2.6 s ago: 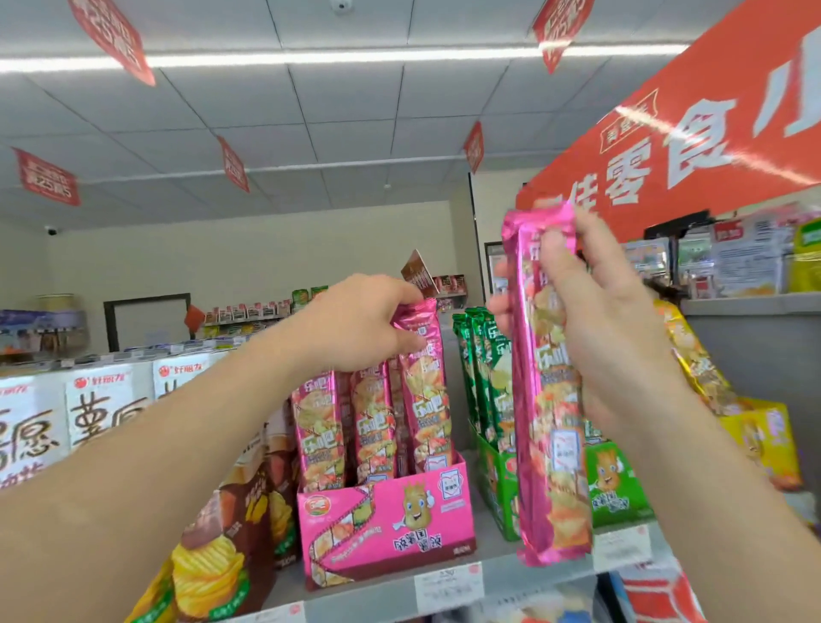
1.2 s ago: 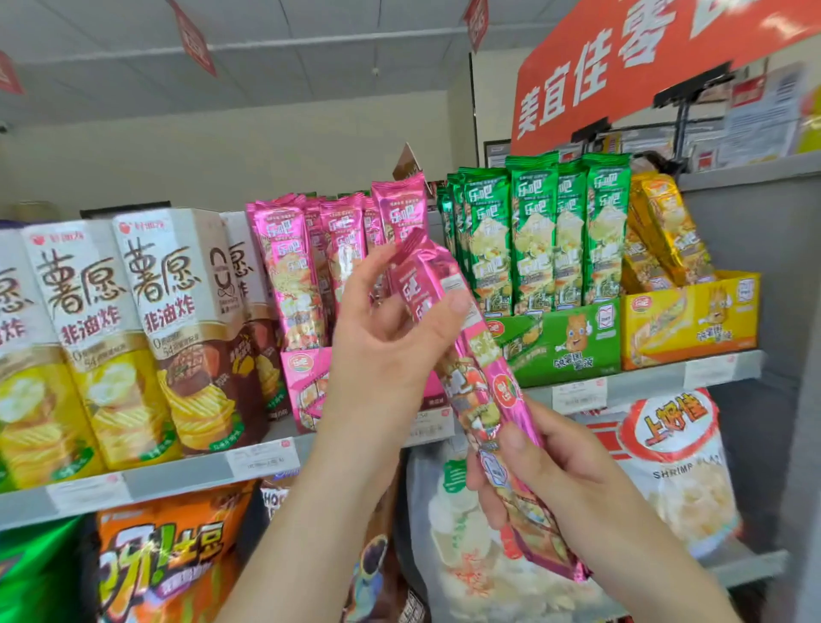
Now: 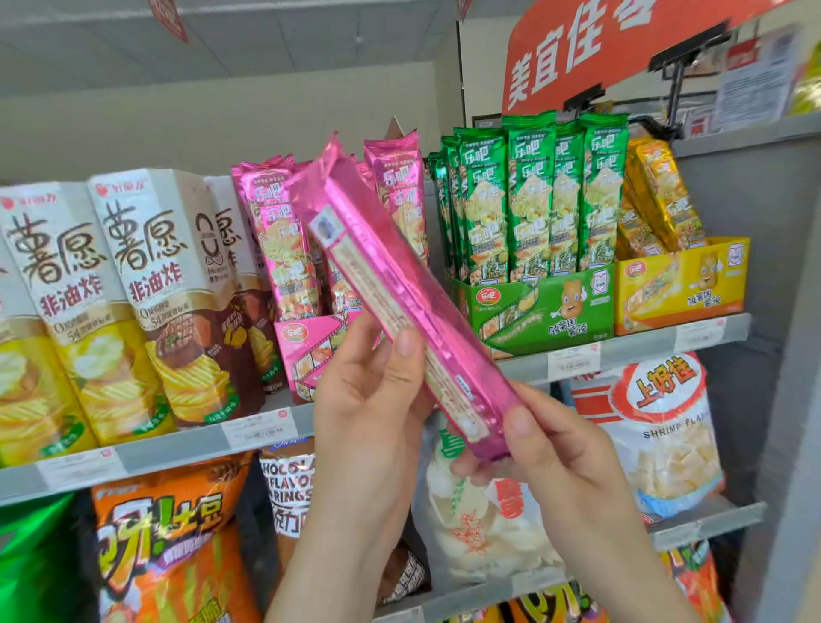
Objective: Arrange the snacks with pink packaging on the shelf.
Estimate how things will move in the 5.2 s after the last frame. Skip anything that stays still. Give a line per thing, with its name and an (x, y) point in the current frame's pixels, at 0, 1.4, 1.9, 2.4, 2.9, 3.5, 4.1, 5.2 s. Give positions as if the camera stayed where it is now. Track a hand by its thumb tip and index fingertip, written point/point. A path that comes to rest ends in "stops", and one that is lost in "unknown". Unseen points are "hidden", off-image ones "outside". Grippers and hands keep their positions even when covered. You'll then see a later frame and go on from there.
long pink snack pack: (405, 306) (398, 321) (487, 318) (489, 96) (417, 172) (378, 244) (355, 251) (371, 250)
long pink snack pack: hidden hidden hidden hidden hidden hidden (397, 237) (551, 180)
left hand: (426, 340)/(434, 310) (413, 306)/(428, 296) (511, 319)/(513, 253) (421, 183)/(416, 145) (399, 164)/(423, 148) (419, 191)/(411, 144) (380, 209)/(382, 136) (412, 179)/(405, 135)
right hand: (504, 416)/(472, 364) (440, 455)/(454, 414) (525, 227)/(521, 109) (512, 13)/outside (417, 118)/(441, 50) (425, 150)/(389, 137) (377, 200)/(384, 172) outside

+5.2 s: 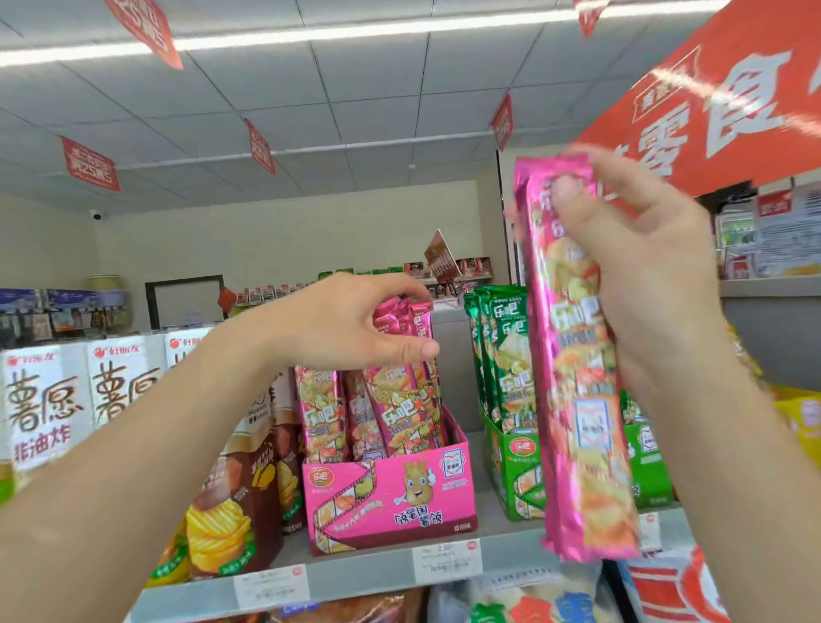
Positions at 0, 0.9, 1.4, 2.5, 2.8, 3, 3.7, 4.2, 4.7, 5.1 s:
long pink snack pack: (577, 360) (566, 593) (608, 565) outside outside outside outside outside outside outside
left hand: (441, 342)/(439, 291) (538, 518)/(503, 451) (426, 528)/(446, 546) outside/(505, 598) outside outside outside outside outside outside
right hand: (547, 187)/(563, 147) (556, 574)/(512, 455) outside/(696, 532) outside outside outside outside outside outside outside

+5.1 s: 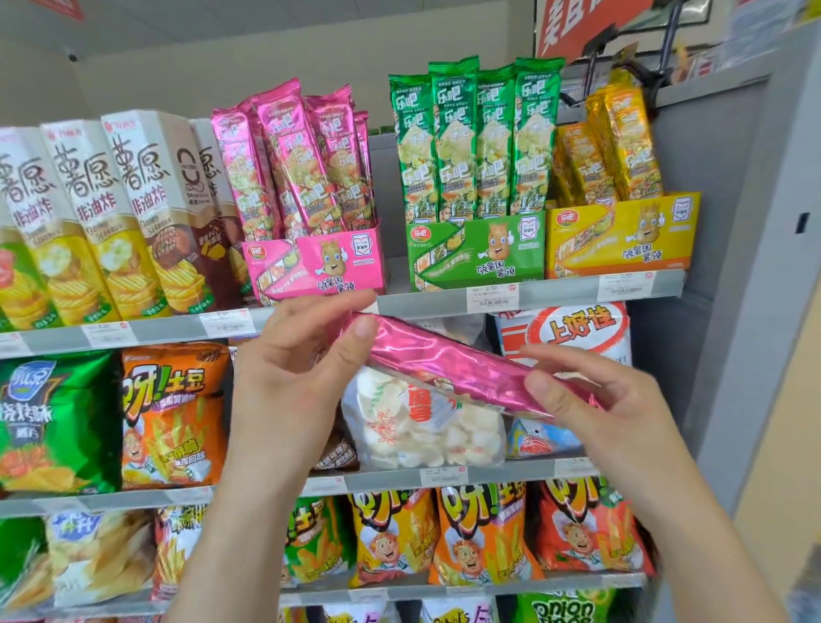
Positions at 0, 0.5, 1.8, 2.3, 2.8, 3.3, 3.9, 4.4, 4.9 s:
long pink snack pack: (462, 369) (467, 347) (444, 227) outside (309, 95) (300, 104) (295, 104) hidden hidden
left hand: (377, 320)/(372, 293) (338, 309)/(334, 321) (408, 241)/(428, 197) (340, 142)/(364, 52) (339, 96)/(333, 62) (325, 104)/(293, 63) (325, 107)/(293, 48) unknown
right hand: (535, 380)/(524, 343) (602, 320)/(568, 297) (475, 177)/(476, 88) outside (306, 66)/outside (337, 133)/(333, 119) (333, 95)/(326, 78) unknown

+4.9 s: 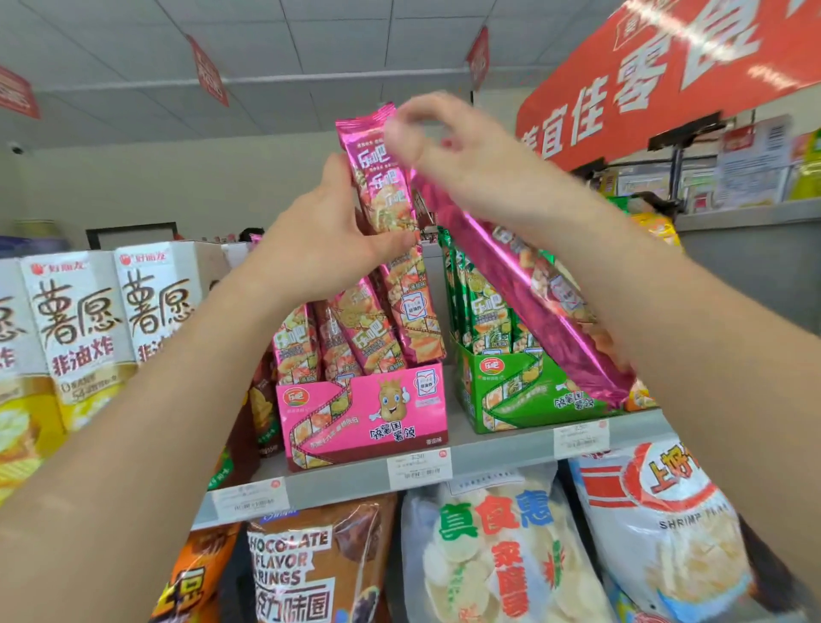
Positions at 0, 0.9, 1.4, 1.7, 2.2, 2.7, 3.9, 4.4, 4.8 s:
long pink snack pack: (364, 324) (364, 324) (364, 324) (386, 311) hidden hidden hidden hidden hidden
long pink snack pack: hidden (506, 213) (480, 227) (483, 226) (454, 226) (410, 313) (423, 314) stops
long pink snack pack: hidden (587, 341) (554, 351) (565, 342) (546, 337) (522, 381) (621, 451) (704, 542) outside

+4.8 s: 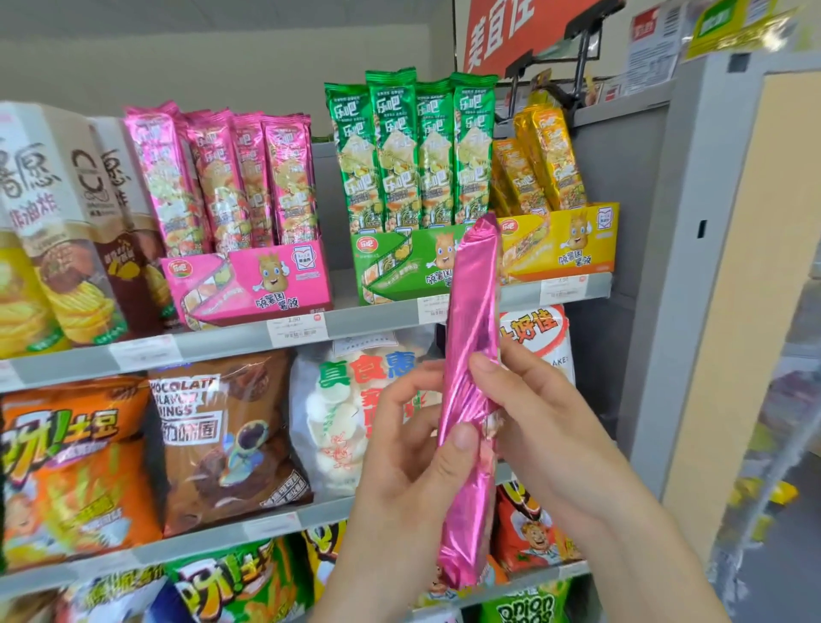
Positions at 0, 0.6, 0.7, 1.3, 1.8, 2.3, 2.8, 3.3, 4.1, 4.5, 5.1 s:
long pink snack pack: (471, 398) (539, 395) (541, 407) (530, 423) (498, 433) (441, 388) (451, 366) (387, 352) (376, 294) (210, 51) (285, 140)
left hand: (490, 430)/(465, 386) (566, 526)/(509, 415) (584, 546)/(515, 426) (522, 532)/(510, 480) (462, 332)/(481, 313) (311, 261)/(344, 266) (315, 266)/(326, 244) (331, 282)/(304, 247) (338, 192)/(322, 171) outside (201, 157)/(169, 161)
right hand: (466, 360)/(440, 340) (513, 350)/(510, 327) (545, 340)/(517, 317) (558, 313)/(513, 303) (450, 410)/(467, 341) (547, 470)/(475, 428) (545, 453)/(517, 379) (480, 468)/(457, 429) (391, 455)/(436, 376) (333, 305)/(335, 242) (381, 127)/(413, 92)

